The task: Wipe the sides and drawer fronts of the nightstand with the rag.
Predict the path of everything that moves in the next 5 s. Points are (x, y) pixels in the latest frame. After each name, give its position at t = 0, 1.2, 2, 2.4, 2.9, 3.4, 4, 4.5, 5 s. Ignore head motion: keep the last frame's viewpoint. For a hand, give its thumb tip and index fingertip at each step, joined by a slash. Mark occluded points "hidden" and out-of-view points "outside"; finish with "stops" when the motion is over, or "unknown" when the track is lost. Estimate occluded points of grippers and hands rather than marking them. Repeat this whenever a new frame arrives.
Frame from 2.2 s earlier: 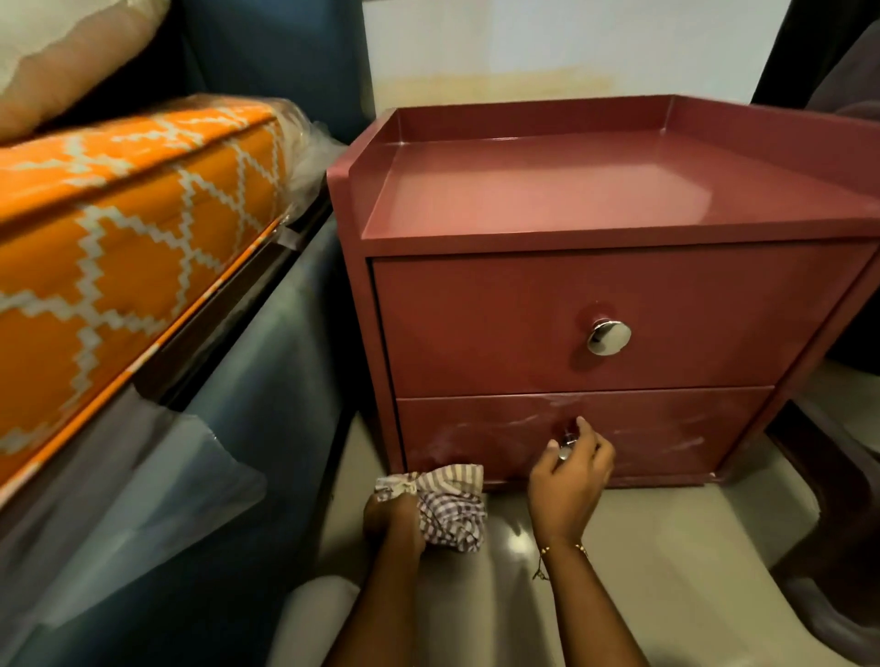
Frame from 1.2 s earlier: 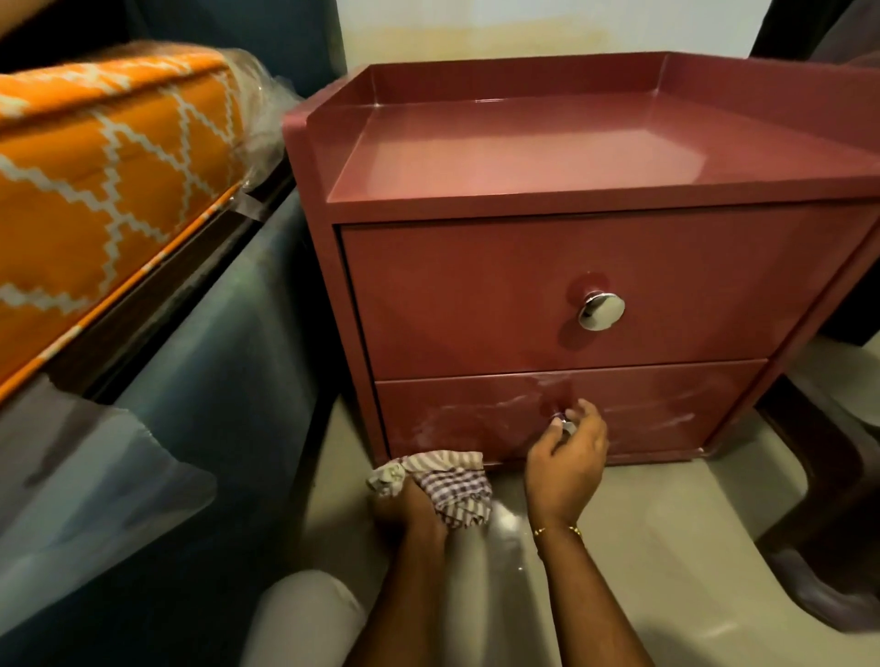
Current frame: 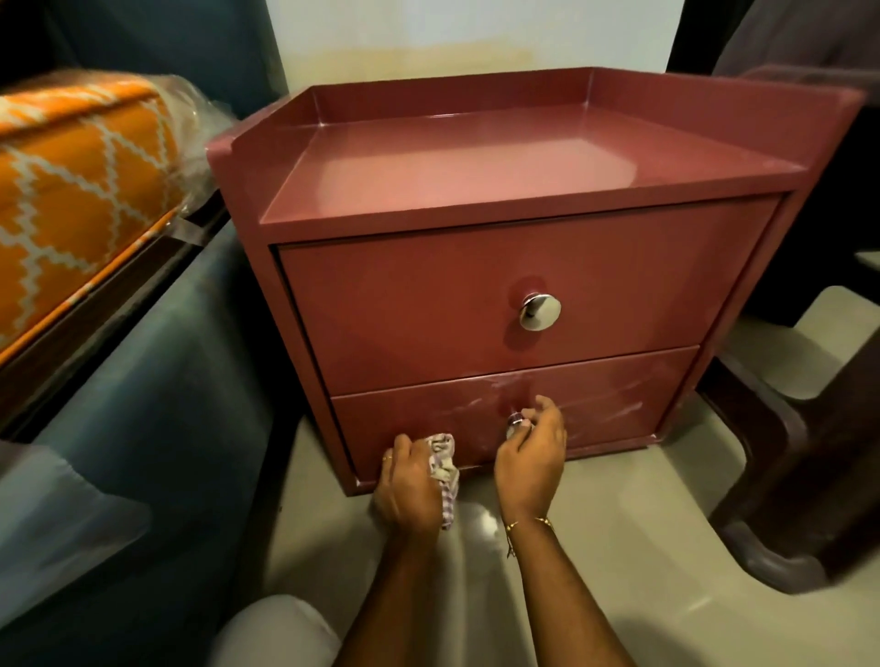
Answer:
checked cloth rag: (439, 476) (453, 406) (496, 405) (494, 410) (471, 429) (437, 477) (479, 471) (438, 497) (476, 494)
left hand: (428, 458)/(430, 451) (491, 373)/(493, 382) (522, 385)/(515, 399) (510, 379)/(508, 393) (487, 404)/(491, 414) (465, 466)/(468, 475) (481, 469)/(485, 470) (469, 438)/(495, 423) (465, 438)/(505, 413)
right hand: (531, 425)/(541, 396) (521, 425)/(537, 398) (543, 427)/(543, 398) (539, 432)/(549, 402) (542, 434)/(556, 405) (562, 443)/(577, 418) (517, 457)/(512, 452) (482, 469)/(487, 471) (528, 479)/(532, 479)

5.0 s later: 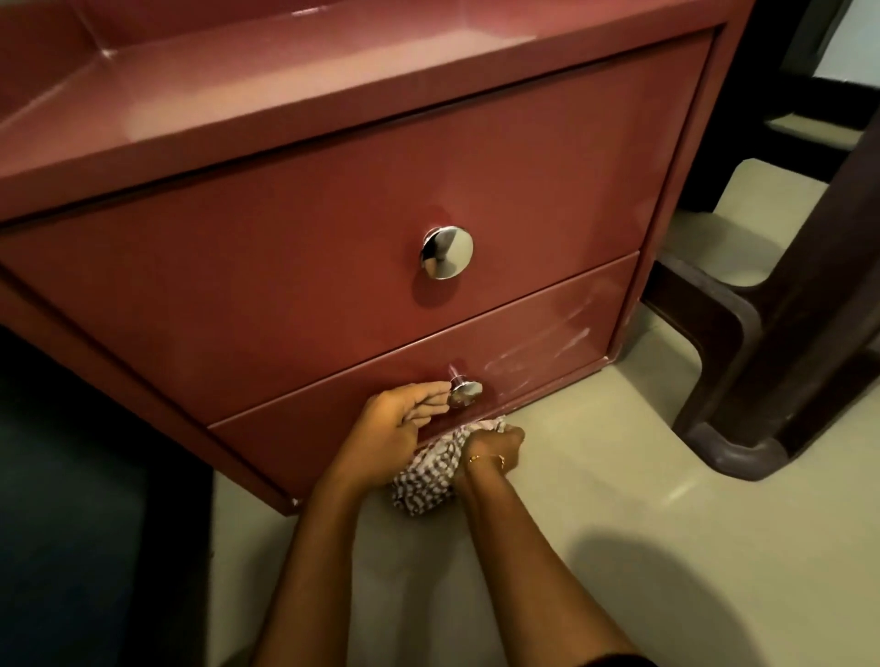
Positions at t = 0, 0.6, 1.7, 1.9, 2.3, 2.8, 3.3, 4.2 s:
checked cloth rag: (437, 468) (475, 441) (463, 434) (489, 370) (492, 370) (505, 343) (532, 321) (562, 328)
left hand: (404, 421)/(445, 380) (402, 421)/(448, 380) (434, 404)/(475, 383) (441, 366)/(453, 346) (440, 384)/(459, 342) (442, 379)/(459, 335) (504, 326)/(512, 310) (565, 287)/(595, 234)
right hand: (488, 436)/(493, 434) (525, 402)/(532, 394) (495, 395)/(499, 385) (492, 354)/(491, 354) (507, 347)/(510, 347) (545, 308)/(549, 310) (566, 300)/(567, 300) (611, 293)/(612, 291)

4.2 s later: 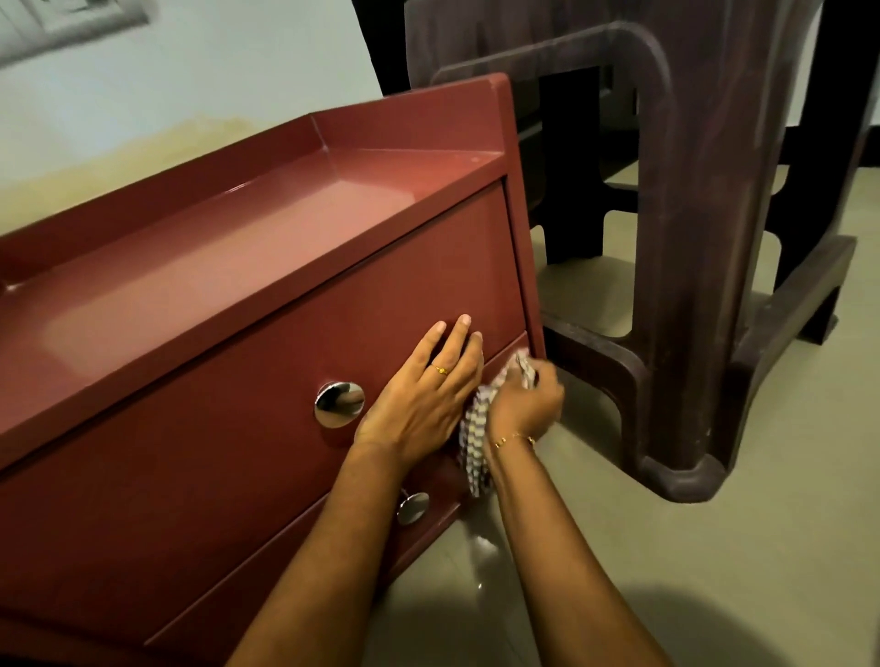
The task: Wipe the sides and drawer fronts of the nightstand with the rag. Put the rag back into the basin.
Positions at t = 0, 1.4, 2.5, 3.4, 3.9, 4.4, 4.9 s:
checked cloth rag: (488, 413) (529, 430) (535, 437) (480, 526) (474, 524) (468, 523) (516, 317)
right hand: (519, 370)/(521, 367) (560, 360)/(555, 367) (545, 414)/(559, 389) (497, 462)/(499, 470) unknown

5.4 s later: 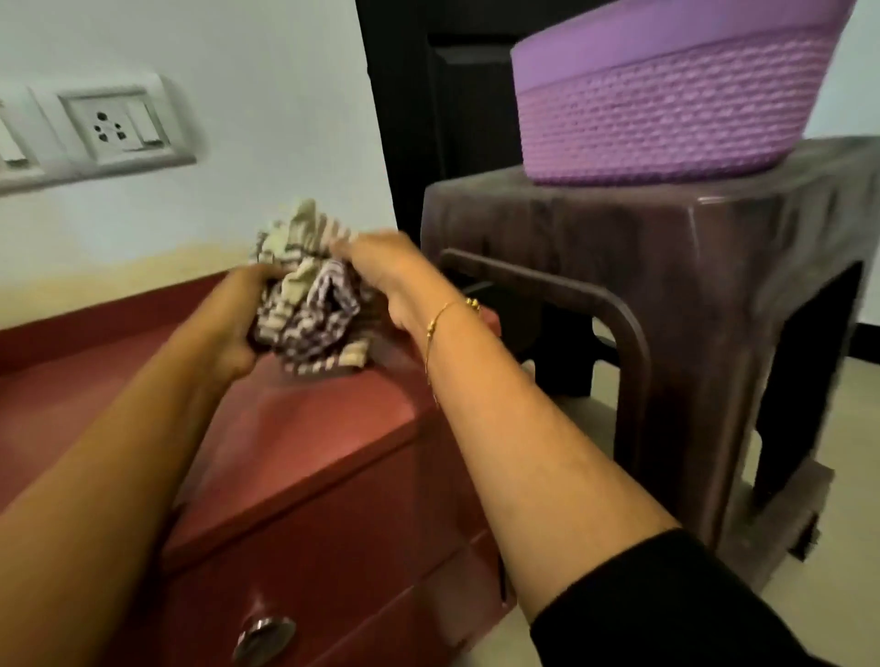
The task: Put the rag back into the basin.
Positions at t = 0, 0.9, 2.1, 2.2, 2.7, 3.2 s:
checked cloth rag: (311, 296) (287, 311) outside outside outside (686, 81)
left hand: (298, 271)/(320, 279) (266, 291)/(254, 299) outside outside outside (641, 41)/(595, 71)
right hand: (333, 242)/(340, 252) (312, 276)/(304, 271) outside outside (725, 12)/(722, 28) (689, 77)/(654, 100)

